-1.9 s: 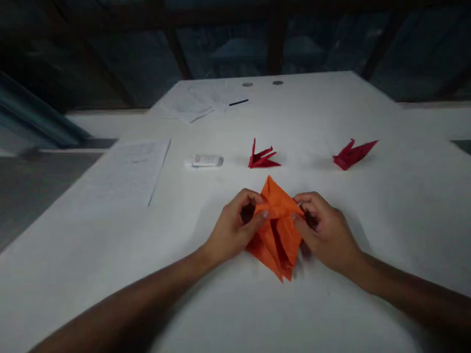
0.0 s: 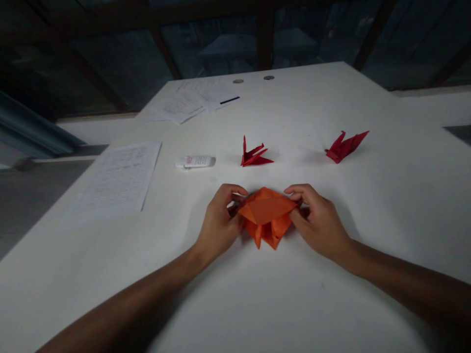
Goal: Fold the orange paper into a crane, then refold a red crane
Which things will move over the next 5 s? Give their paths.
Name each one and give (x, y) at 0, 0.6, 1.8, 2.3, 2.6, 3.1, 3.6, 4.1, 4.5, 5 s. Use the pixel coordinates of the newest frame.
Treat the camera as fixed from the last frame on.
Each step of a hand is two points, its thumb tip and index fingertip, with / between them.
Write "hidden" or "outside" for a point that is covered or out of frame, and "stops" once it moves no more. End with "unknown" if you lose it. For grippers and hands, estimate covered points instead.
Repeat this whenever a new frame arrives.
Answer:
orange origami paper: (266, 214) (265, 207) (265, 207) (264, 192) (269, 203) (276, 211) (274, 205) (276, 196) (273, 201) (278, 195)
left hand: (244, 212)/(247, 197) (237, 204)/(247, 200) (229, 194)/(230, 192) (232, 191)/(229, 188) (246, 196)/(239, 193) (249, 196)/(249, 185) (244, 189)/(244, 179) (242, 189)/(235, 183) (242, 191)/(235, 183) (246, 194)/(237, 183)
right hand: (293, 210)/(285, 195) (287, 208)/(290, 188) (301, 188)/(296, 183) (309, 177)/(308, 171) (310, 179)/(310, 171) (319, 168)/(324, 157) (299, 180)/(299, 178) (303, 176)/(302, 173) (299, 184)/(301, 175) (303, 177)/(302, 173)

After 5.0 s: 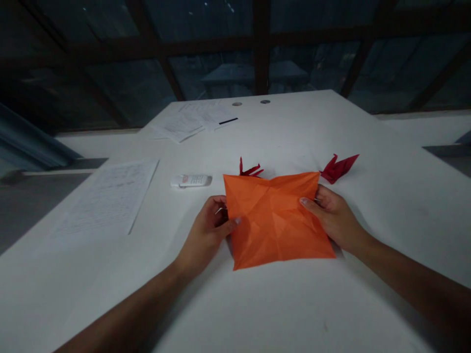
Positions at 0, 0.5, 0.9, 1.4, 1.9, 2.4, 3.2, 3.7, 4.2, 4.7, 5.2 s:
orange origami paper: (275, 218) (276, 228) (272, 226) (270, 231) (268, 223) (266, 262) (271, 252) (260, 230) (265, 225) (265, 227) (272, 220)
left hand: (242, 217)/(234, 205) (230, 211)/(231, 213) (237, 215)/(229, 208) (240, 218)/(229, 208) (257, 252)/(246, 219) (278, 306)/(257, 215) (263, 254)/(253, 218) (221, 222)/(240, 201) (246, 235)/(245, 206) (239, 227)/(248, 224) (247, 236)/(247, 224)
right hand: (300, 199)/(300, 194) (307, 207)/(305, 213) (311, 209)/(304, 213) (295, 220)/(285, 211) (291, 236)/(277, 233) (293, 275)/(292, 296) (294, 246)/(283, 228) (284, 229)/(282, 215) (294, 219)/(282, 219) (298, 239)/(278, 218) (299, 218)/(294, 196)

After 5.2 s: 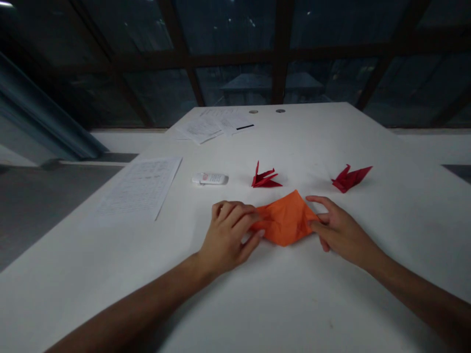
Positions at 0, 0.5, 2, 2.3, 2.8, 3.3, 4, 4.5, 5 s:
orange origami paper: (283, 220) (288, 204) (271, 239) (268, 241) (274, 232) (280, 224) (271, 221) (272, 221) (268, 219)
left hand: (260, 231)/(261, 220) (273, 249)/(280, 222) (243, 210)/(254, 216) (244, 208)/(248, 204) (257, 236)/(262, 225) (281, 274)/(286, 246) (268, 247)/(271, 248) (270, 243)/(285, 232) (273, 246)/(275, 239)
right hand: (308, 220)/(305, 200) (319, 206)/(322, 189) (288, 258)/(280, 230) (286, 263)/(274, 241) (300, 236)/(299, 225) (310, 222)/(301, 213) (301, 235)/(298, 238) (291, 220)/(291, 213) (290, 241)/(278, 239)

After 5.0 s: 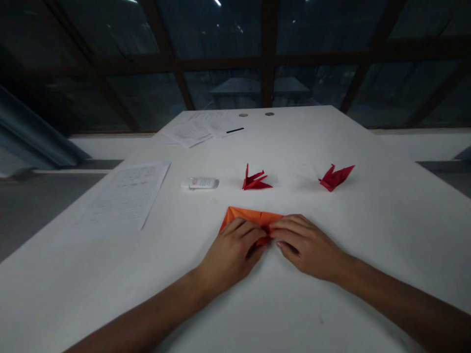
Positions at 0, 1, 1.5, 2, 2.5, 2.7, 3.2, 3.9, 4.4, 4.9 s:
orange origami paper: (259, 222) (281, 234) (284, 246) (274, 241) (266, 231) (268, 230) (269, 232) (264, 226) (268, 231) (259, 231)
left hand: (265, 248)/(267, 241) (258, 243)/(266, 229) (266, 261)/(275, 249) (263, 263)/(262, 243) (266, 256)/(259, 248) (259, 244)/(261, 235) (262, 253)/(271, 243) (260, 246)/(247, 201) (257, 236)/(244, 195) (262, 239)/(256, 212)
right hand: (281, 242)/(269, 240) (288, 226)/(285, 202) (289, 234)/(281, 213) (307, 232)/(282, 234) (288, 236)/(284, 238) (290, 231)/(281, 214) (285, 238)/(275, 226) (285, 246)/(284, 247) (288, 248)/(271, 235) (271, 283)/(259, 234)

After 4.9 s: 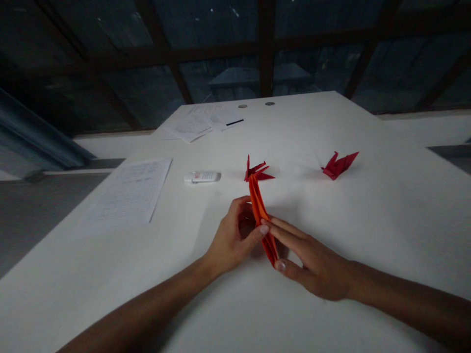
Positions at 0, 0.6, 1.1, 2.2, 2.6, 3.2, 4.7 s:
orange origami paper: (262, 220) (275, 232) (274, 239) (276, 238) (272, 233) (274, 227) (271, 227)
left hand: (265, 227)/(258, 202) (253, 231)/(265, 213) (256, 228)/(263, 218) (260, 229)/(266, 229) (256, 222)/(261, 218) (260, 220)/(259, 206) (263, 221)/(268, 215)
right hand: (275, 268)/(261, 223) (285, 219)/(296, 208) (291, 223)/(286, 221) (298, 231)/(288, 231) (286, 226)/(283, 221) (291, 218)/(285, 212) (288, 222)/(286, 199)

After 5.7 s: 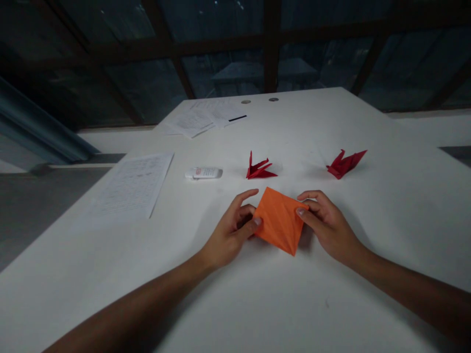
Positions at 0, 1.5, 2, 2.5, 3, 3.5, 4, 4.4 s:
orange origami paper: (280, 221) (274, 215) (277, 219) (279, 217) (278, 222) (285, 232) (281, 238) (280, 238)
left hand: (262, 219)/(258, 193) (274, 242)/(271, 229) (263, 231)/(265, 232) (275, 247)/(280, 237) (281, 259)/(284, 237) (283, 267)/(291, 247) (256, 243)/(281, 222) (255, 239)/(280, 225)
right hand: (298, 208)/(297, 202) (294, 221)/(285, 222) (302, 228)/(286, 207) (299, 220)/(283, 205) (295, 222)/(287, 221) (293, 225)/(286, 217) (286, 253)/(280, 232) (286, 250)/(284, 235)

